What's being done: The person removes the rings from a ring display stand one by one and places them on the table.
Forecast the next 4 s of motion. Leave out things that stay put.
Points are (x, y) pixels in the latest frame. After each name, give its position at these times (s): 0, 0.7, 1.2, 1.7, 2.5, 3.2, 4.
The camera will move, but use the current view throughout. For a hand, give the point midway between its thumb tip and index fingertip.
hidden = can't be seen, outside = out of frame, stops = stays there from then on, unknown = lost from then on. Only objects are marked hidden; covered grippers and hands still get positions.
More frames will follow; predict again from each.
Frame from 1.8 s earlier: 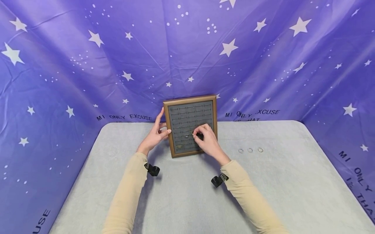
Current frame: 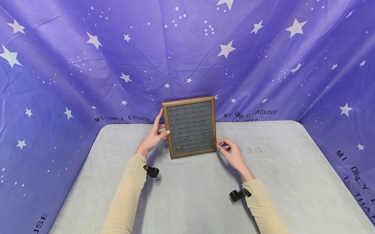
gold ring: (216, 144) (231, 146) (240, 151) (241, 155) (241, 156) stops
right hand: (221, 146) (235, 149) (244, 153) (247, 157) (246, 159) (239, 153) (219, 148)

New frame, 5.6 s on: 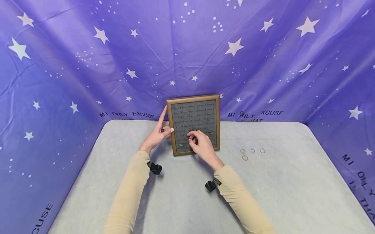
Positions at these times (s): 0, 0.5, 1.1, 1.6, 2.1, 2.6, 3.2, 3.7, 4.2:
silver ring: (189, 136) (189, 138) (195, 142) (200, 148) (209, 150) (219, 150) (230, 152) (246, 156) (254, 158)
right hand: (191, 138) (192, 139) (197, 143) (203, 148) (212, 151) (223, 151) (235, 154) (250, 157) (259, 160)

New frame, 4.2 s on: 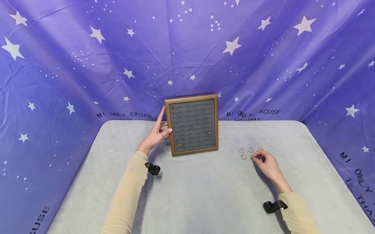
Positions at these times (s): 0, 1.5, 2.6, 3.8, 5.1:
thin metal ring: (210, 133) (210, 133) (210, 133) (211, 136) (226, 144)
right hand: (257, 159) (247, 150) (214, 135) (214, 137) (230, 148)

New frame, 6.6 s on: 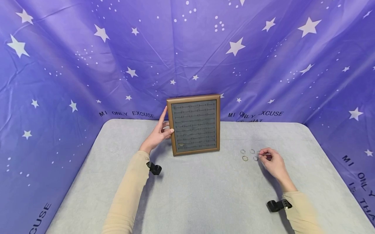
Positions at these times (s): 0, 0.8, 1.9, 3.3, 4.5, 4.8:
thin metal ring: (258, 153) (265, 157) hidden (266, 157) stops
gold ring: (181, 144) (181, 144) (181, 144) (181, 144) (183, 148) (187, 150)
right hand: (264, 156) (271, 160) (252, 154) (193, 151) (185, 150) (189, 150)

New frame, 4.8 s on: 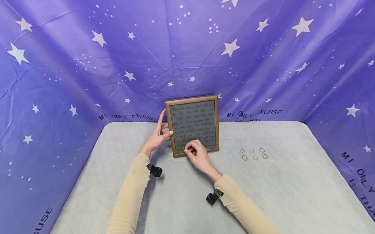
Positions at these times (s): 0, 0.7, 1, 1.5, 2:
gold ring: (186, 151) (204, 152) (215, 153) (231, 158) (241, 161)
right hand: (188, 151) (207, 155) (218, 156) (235, 161) (246, 163)

